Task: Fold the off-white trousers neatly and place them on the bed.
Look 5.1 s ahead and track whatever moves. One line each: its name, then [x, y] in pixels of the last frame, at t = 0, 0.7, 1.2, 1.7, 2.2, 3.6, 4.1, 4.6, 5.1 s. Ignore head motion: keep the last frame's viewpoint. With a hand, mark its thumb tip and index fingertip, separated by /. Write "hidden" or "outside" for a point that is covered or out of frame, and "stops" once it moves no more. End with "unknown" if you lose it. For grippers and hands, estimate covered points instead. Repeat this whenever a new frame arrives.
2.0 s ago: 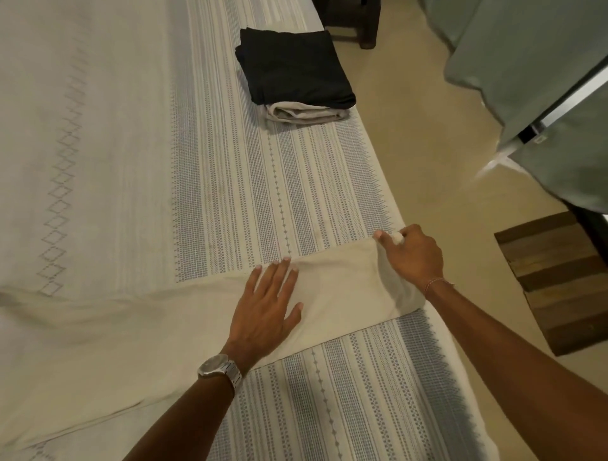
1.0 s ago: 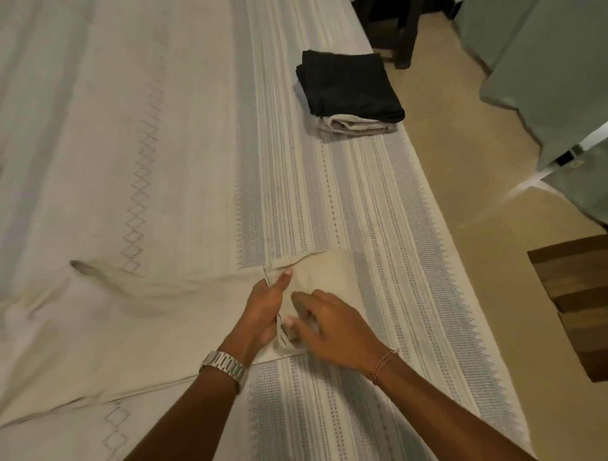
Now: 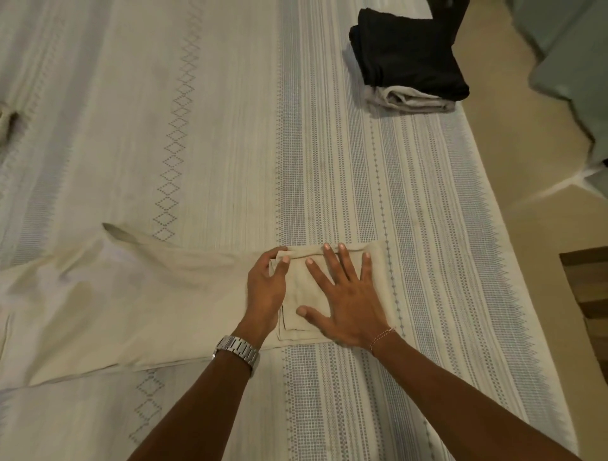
off-white trousers: [181, 306] [192, 309] [235, 303] [176, 314] [165, 305] [243, 292] [223, 307] [215, 288] [206, 297]
left hand: [286, 256]/[289, 248] [331, 303]/[305, 264] [376, 300]/[366, 258] [280, 261]/[291, 259] [241, 276]/[250, 266] [318, 300]/[307, 266] [283, 257]/[308, 258] [238, 283]/[255, 281] [257, 286]/[248, 254]
right hand: [301, 305]/[312, 258] [375, 272]/[386, 290] [449, 255]/[467, 273] [281, 303]/[294, 304] [262, 311]/[285, 260] [403, 257]/[412, 271] [318, 272]/[322, 248] [252, 297]/[273, 260] [253, 301]/[268, 249]

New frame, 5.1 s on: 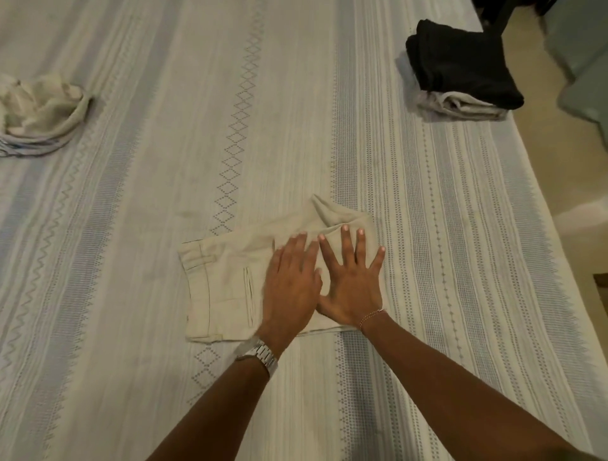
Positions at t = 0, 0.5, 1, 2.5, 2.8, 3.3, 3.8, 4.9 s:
off-white trousers: [266, 276] [284, 277] [251, 234] [242, 284] [280, 240] [419, 134] [482, 42] [463, 53]
left hand: [317, 269]/[310, 238] [327, 277]/[312, 240] [240, 237]/[259, 256] [181, 254]/[192, 263] [224, 206]/[230, 216] [431, 108]/[395, 102] [500, 28]/outside [463, 71]/[452, 39]
right hand: [309, 285]/[325, 237] [358, 266]/[374, 253] [219, 288]/[221, 252] [239, 273]/[268, 267] [292, 228]/[304, 215] [474, 114]/[480, 103] [546, 8]/outside [471, 51]/[485, 27]

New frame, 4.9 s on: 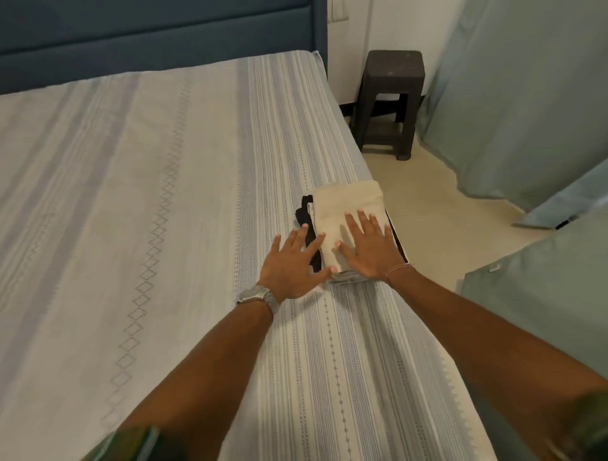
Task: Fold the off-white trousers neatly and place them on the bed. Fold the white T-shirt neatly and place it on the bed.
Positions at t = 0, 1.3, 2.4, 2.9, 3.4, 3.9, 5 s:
off-white trousers: [348, 217] [349, 230] stops
left hand: [332, 267]/[320, 230] outside outside outside outside unknown
right hand: [339, 241]/[350, 212] outside outside outside outside unknown

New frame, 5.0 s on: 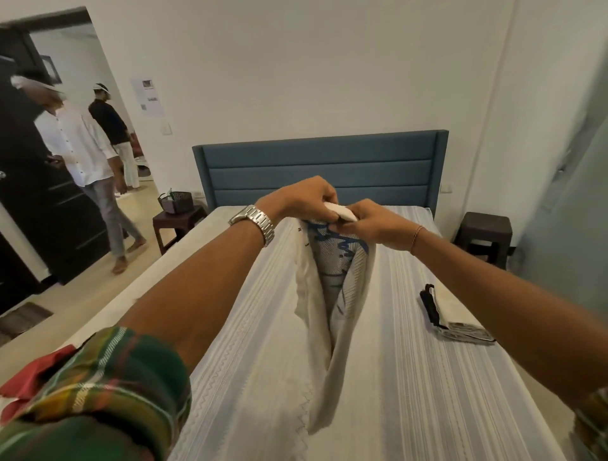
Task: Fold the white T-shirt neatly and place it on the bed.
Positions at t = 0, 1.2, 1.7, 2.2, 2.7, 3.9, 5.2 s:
white T-shirt: [333, 295] [315, 248] [315, 291] [316, 240] [321, 255] [307, 240] [302, 315]
left hand: [335, 220]/[333, 213] [331, 184]/[320, 183] [313, 166]/[306, 163] [270, 149]/[281, 149] [252, 140]/[259, 148] [197, 111]/[194, 122] [139, 143]/[140, 152]
right hand: [332, 230]/[332, 226] [355, 172]/[366, 168] [329, 222]/[319, 231] [348, 223]/[353, 222] [404, 167]/[395, 174] [406, 101]/[454, 130] [468, 172]/[575, 214]

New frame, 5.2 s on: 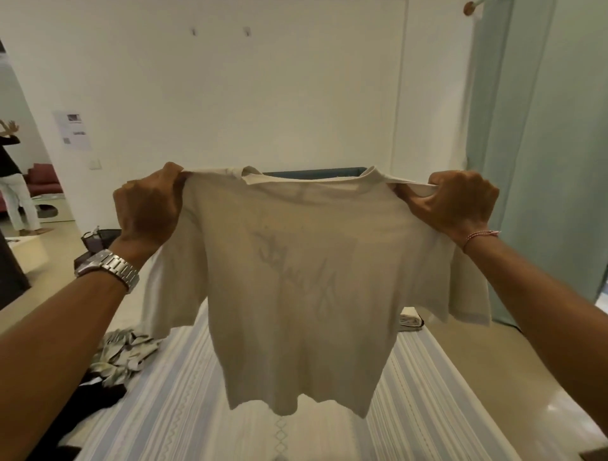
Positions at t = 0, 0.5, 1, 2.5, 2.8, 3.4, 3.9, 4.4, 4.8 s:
white T-shirt: [304, 280] [314, 340] [307, 377] [310, 391] [312, 400] [314, 421] [313, 424] [315, 424] [315, 434]
left hand: [184, 167]/[174, 175] [211, 235]/[202, 236] [250, 325]/[246, 324] [260, 345]/[260, 341] [284, 368]/[283, 356] outside/[267, 449] outside outside outside
right hand: [391, 182]/[440, 201] [379, 232]/[418, 246] [342, 316]/[368, 329] [345, 335]/[358, 340] [336, 359]/[339, 348] [345, 454]/[355, 433] outside outside outside

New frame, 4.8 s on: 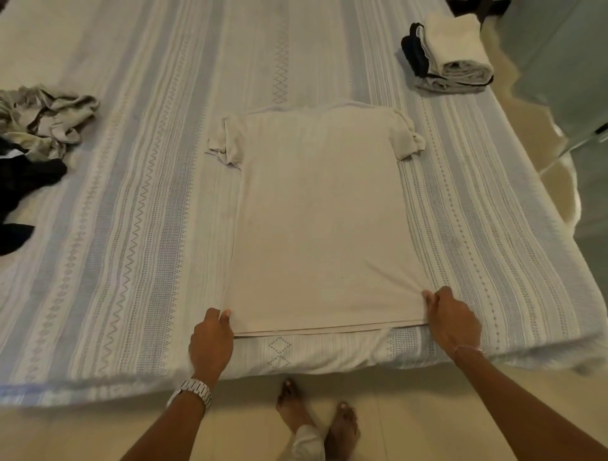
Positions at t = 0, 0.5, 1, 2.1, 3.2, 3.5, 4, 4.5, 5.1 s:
white T-shirt: [321, 214] [321, 211] [321, 212] [321, 210] [319, 213] [319, 213] [319, 213] [319, 213] [314, 171]
left hand: [224, 308]/[220, 321] [266, 318]/[262, 305] [305, 330]/[296, 327] [280, 342]/[287, 341] [300, 323]/[285, 328] [326, 317]/[319, 280] [376, 254]/[371, 240] [369, 181]/[364, 167] [390, 126]/[385, 117]
right hand: [431, 290]/[440, 306] [371, 319]/[378, 309] [343, 324]/[347, 318] [367, 333]/[357, 328] [371, 316]/[375, 318] [393, 294]/[400, 290] [411, 273]/[418, 273] [409, 159]/[409, 172] [405, 118]/[400, 128]

